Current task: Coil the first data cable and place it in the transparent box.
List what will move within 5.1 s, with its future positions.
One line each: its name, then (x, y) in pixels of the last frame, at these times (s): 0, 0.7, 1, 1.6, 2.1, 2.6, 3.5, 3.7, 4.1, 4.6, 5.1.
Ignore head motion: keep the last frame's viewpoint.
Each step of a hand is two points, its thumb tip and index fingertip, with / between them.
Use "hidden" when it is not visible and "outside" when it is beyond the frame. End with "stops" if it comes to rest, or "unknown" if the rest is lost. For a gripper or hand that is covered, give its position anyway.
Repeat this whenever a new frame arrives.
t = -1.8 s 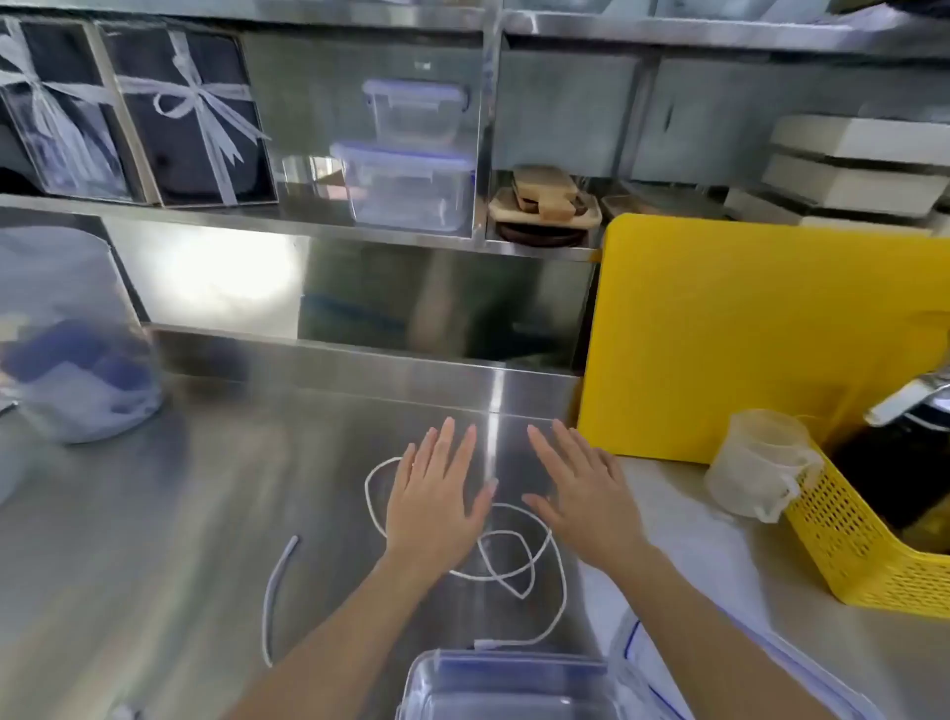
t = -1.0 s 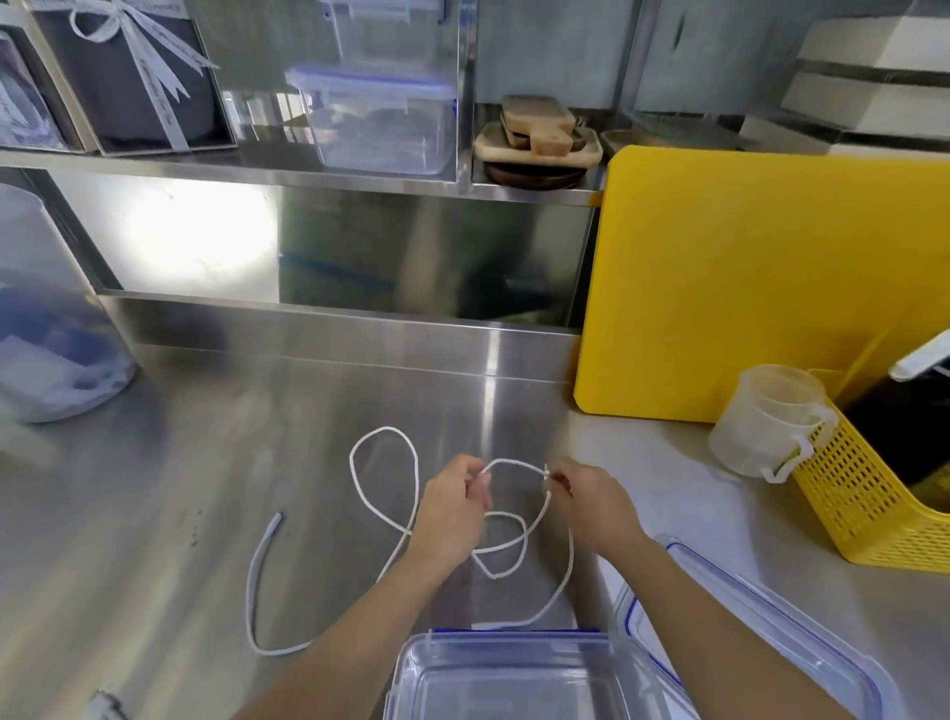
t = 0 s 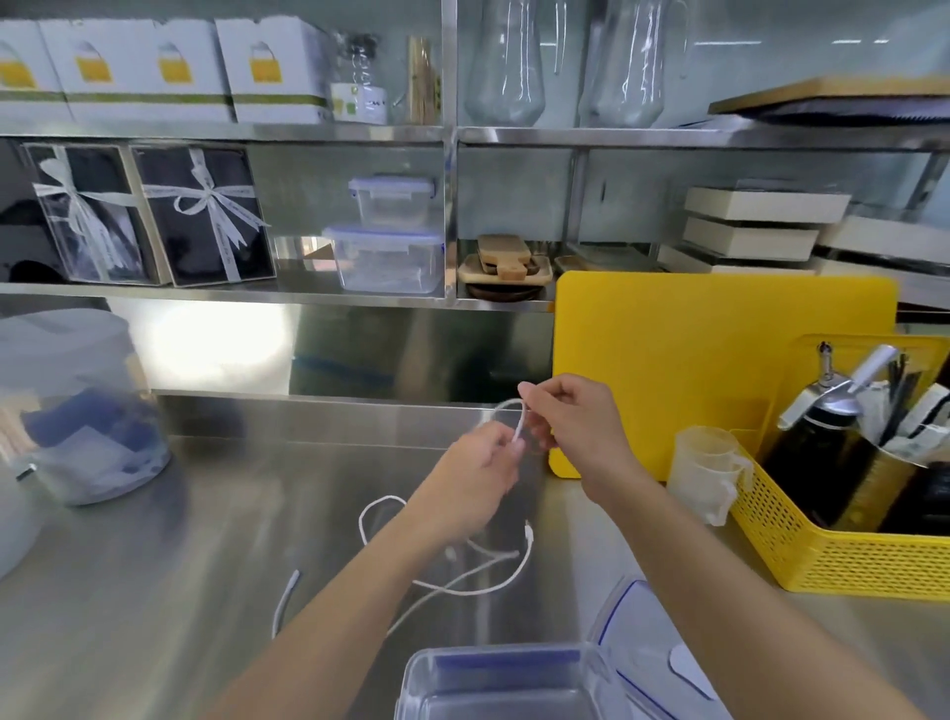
thin white data cable: (505, 460) (493, 377) (452, 450) (462, 505) (427, 407) (367, 416) (486, 533) (486, 538) (467, 536) (419, 493) (384, 500)
left hand: (518, 437)/(529, 458) (345, 326)/(397, 330) (347, 373)/(384, 372) (436, 434)/(447, 463) (338, 347)/(361, 372) (272, 360)/(286, 372) (484, 477)/(479, 493) (486, 479)/(486, 511) (436, 463)/(444, 507) (362, 397)/(369, 432) (323, 398)/(329, 433)
right hand: (522, 385)/(521, 405) (549, 413)/(551, 417) (507, 459)/(506, 463) (465, 419)/(482, 421) (529, 429)/(532, 431) (534, 494)/(496, 460) (487, 435)/(506, 431) (490, 436)/(503, 434) (561, 427)/(561, 440) (514, 590)/(465, 510) (540, 572)/(510, 558)

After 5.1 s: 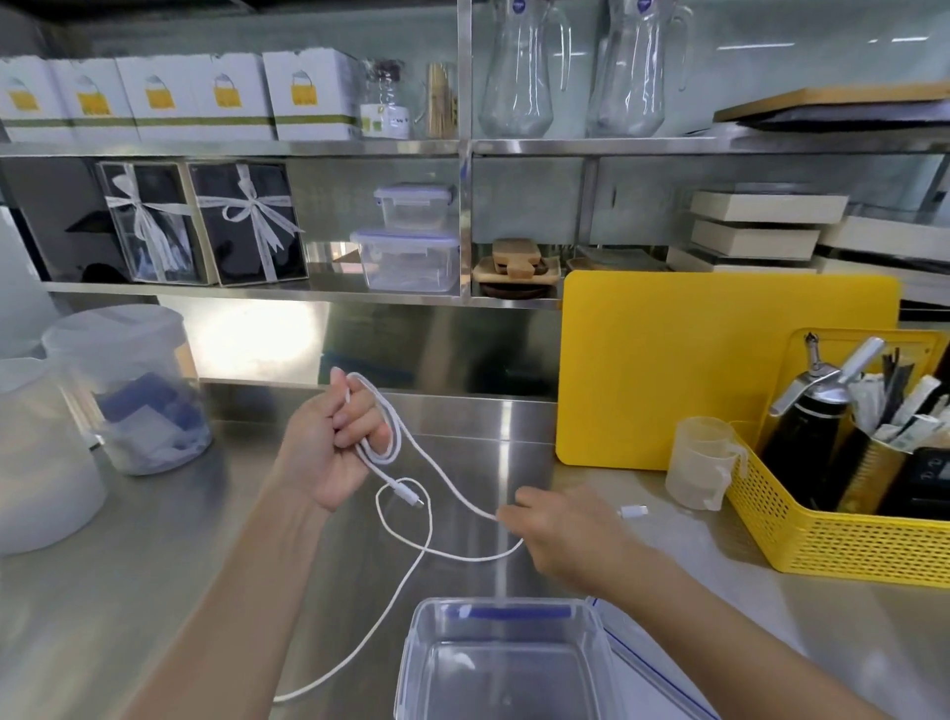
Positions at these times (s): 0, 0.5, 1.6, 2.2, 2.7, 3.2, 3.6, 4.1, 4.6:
thin white data cable: (393, 445) (455, 504) (508, 494) (513, 521) (539, 524) (527, 510) (533, 545) (544, 575) (545, 574)
left hand: (346, 366)/(351, 392) (476, 434)/(492, 473) (495, 444)/(503, 462) (499, 471)/(502, 490) (525, 471)/(522, 488) (518, 463)/(516, 479) (532, 490)/(528, 506) (522, 542)/(521, 554) (516, 549)/(507, 543)
right hand: (528, 523)/(504, 513) (467, 475)/(470, 486) (545, 480)/(561, 503) (539, 487)/(544, 489) (544, 524)/(548, 484) (576, 490)/(584, 519) (559, 504)/(566, 533) (536, 517)/(537, 538) (531, 514)/(534, 524)

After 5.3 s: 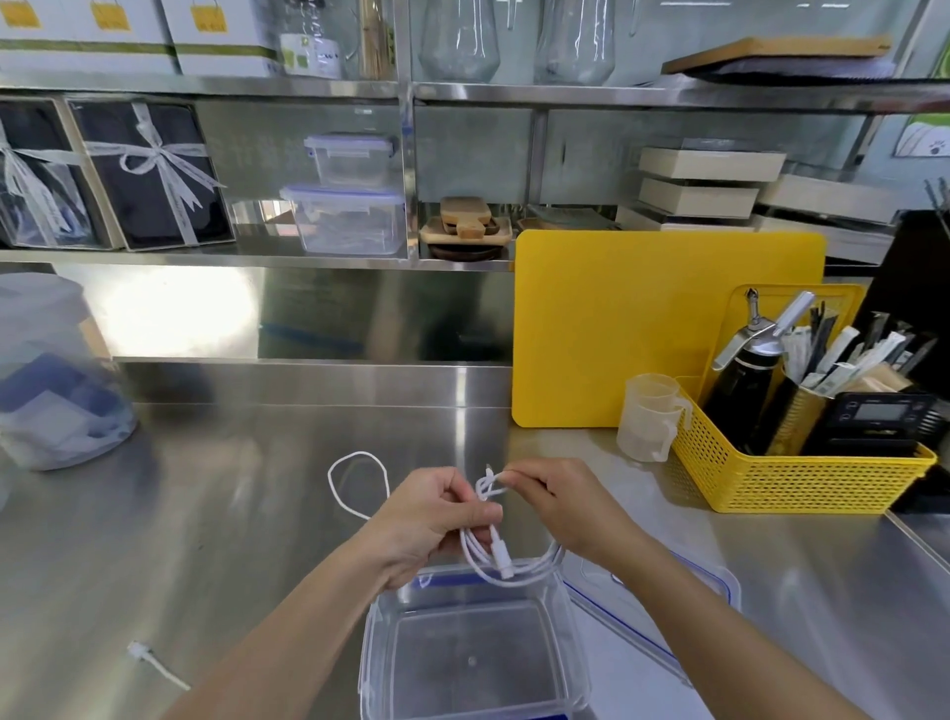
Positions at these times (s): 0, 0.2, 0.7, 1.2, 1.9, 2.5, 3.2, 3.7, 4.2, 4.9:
thin white data cable: (505, 537) (491, 537) (480, 505) (466, 514) (453, 471) (491, 506) (487, 541) (505, 522) (469, 566) (450, 644)
left hand: (504, 516)/(473, 508) (480, 497)/(461, 490) (476, 530)/(488, 482) (418, 511)/(424, 510) (414, 479)/(422, 480) (455, 490)/(456, 506) (468, 527)/(477, 542) (472, 504)/(486, 512) (448, 578)/(444, 571) (404, 625)/(406, 595)
right hand: (500, 472)/(508, 494) (484, 479)/(495, 498) (493, 500)/(477, 485) (494, 529)/(483, 528) (501, 488)/(486, 514) (515, 530)/(522, 538) (510, 544)/(509, 525) (531, 485)/(533, 488) (493, 552)/(495, 509) (469, 616)/(468, 593)

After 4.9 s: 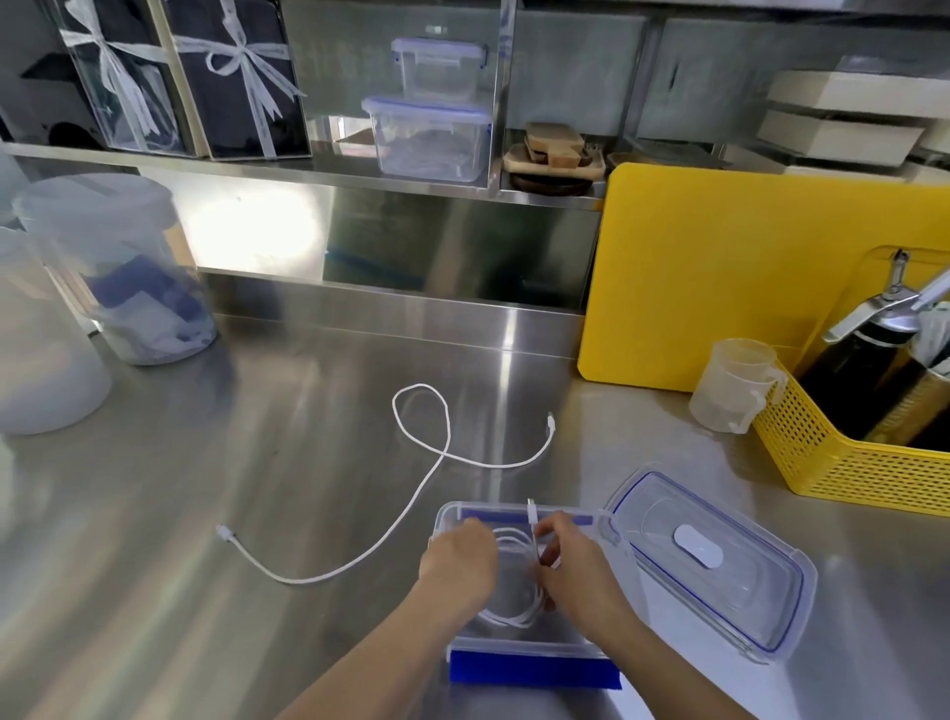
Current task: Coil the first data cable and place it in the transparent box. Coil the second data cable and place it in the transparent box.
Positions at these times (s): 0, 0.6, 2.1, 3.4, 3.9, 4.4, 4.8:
white USB data cable: (444, 453) (444, 453) (463, 405) (501, 233) (508, 161) (501, 202) (506, 276)
left hand: (466, 552)/(467, 525) (485, 569)/(480, 555) (471, 417)/(473, 419) (292, 81)/(313, 86) (222, 20)/outside (395, 157)/(433, 150) (505, 282)/(531, 311)
right hand: (528, 554)/(530, 532) (529, 567)/(528, 564) (521, 410)/(524, 415) (513, 273)/(521, 265) (556, 250)/(574, 247) (579, 272)/(585, 287) (525, 268)/(529, 288)

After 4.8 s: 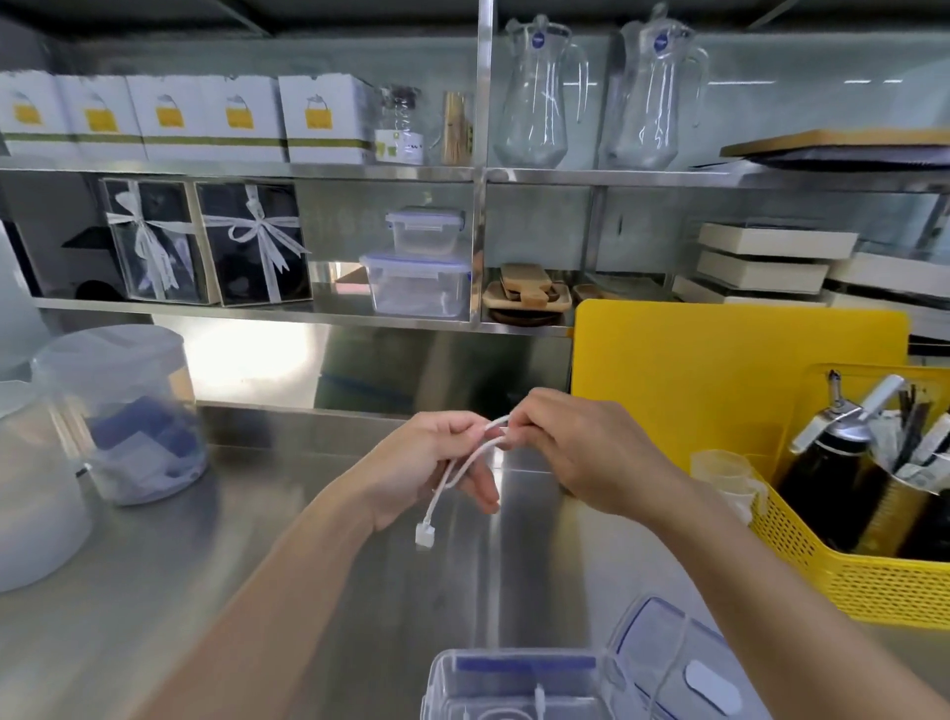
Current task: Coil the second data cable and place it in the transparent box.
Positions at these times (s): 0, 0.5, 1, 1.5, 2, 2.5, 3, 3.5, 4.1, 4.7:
white USB data cable: (482, 453) (490, 478) (460, 423) (450, 455) (456, 503) (470, 532) (469, 531) (414, 454) (451, 547) (450, 585)
left hand: (485, 429)/(510, 455) (478, 436)/(497, 455) (391, 372)/(424, 380) (404, 396)/(423, 402) (444, 422)/(455, 438) (492, 480)/(496, 516) (449, 488)/(462, 512) (360, 405)/(385, 411) (475, 488)/(473, 525) (457, 512)/(438, 552)
right hand: (501, 422)/(506, 437) (537, 396)/(551, 418) (547, 459)/(557, 450) (543, 515)/(503, 493) (492, 524)/(466, 529) (491, 488)/(524, 484) (544, 456)/(553, 476) (552, 480)/(545, 482) (479, 565)/(463, 577) (470, 538)/(453, 523)

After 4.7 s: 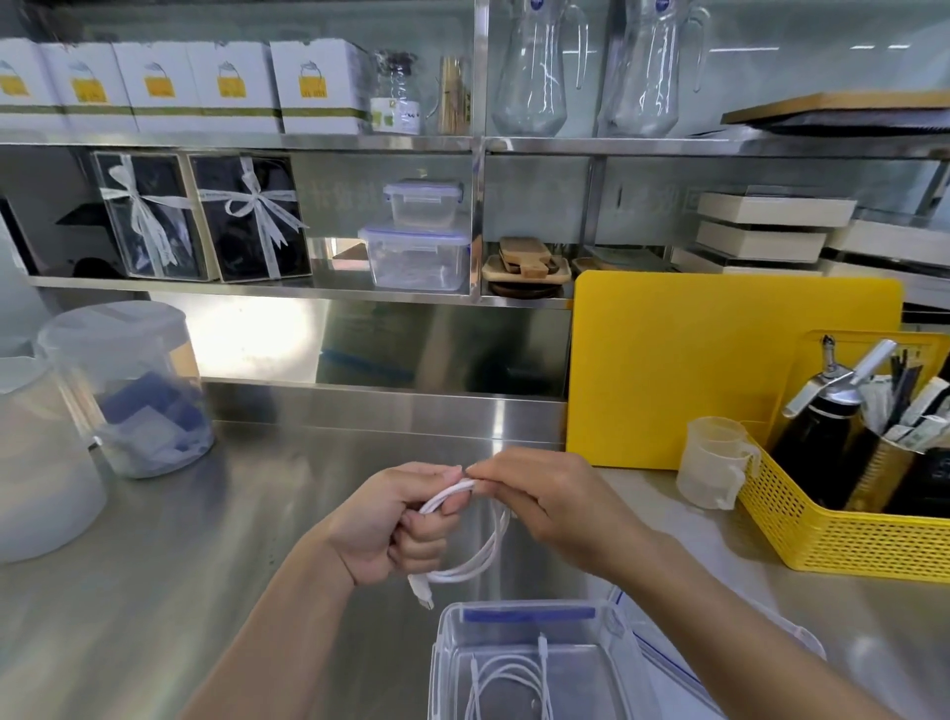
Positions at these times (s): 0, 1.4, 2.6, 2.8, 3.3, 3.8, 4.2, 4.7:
white USB data cable: (460, 534) (479, 507) (498, 516) (507, 562) (510, 555) (498, 551) (500, 545) (507, 561)
left hand: (466, 468)/(449, 503) (458, 456)/(470, 468) (467, 473)/(483, 480) (453, 497)/(457, 515) (504, 531)/(462, 512) (469, 502)/(463, 520) (486, 501)/(485, 542) (495, 526)/(513, 532)
right hand: (478, 492)/(462, 479) (508, 488)/(521, 487) (521, 478)/(529, 515) (507, 521)/(530, 550) (510, 501)/(525, 536) (493, 509)/(508, 537) (501, 498)/(509, 529) (508, 515)/(519, 549)

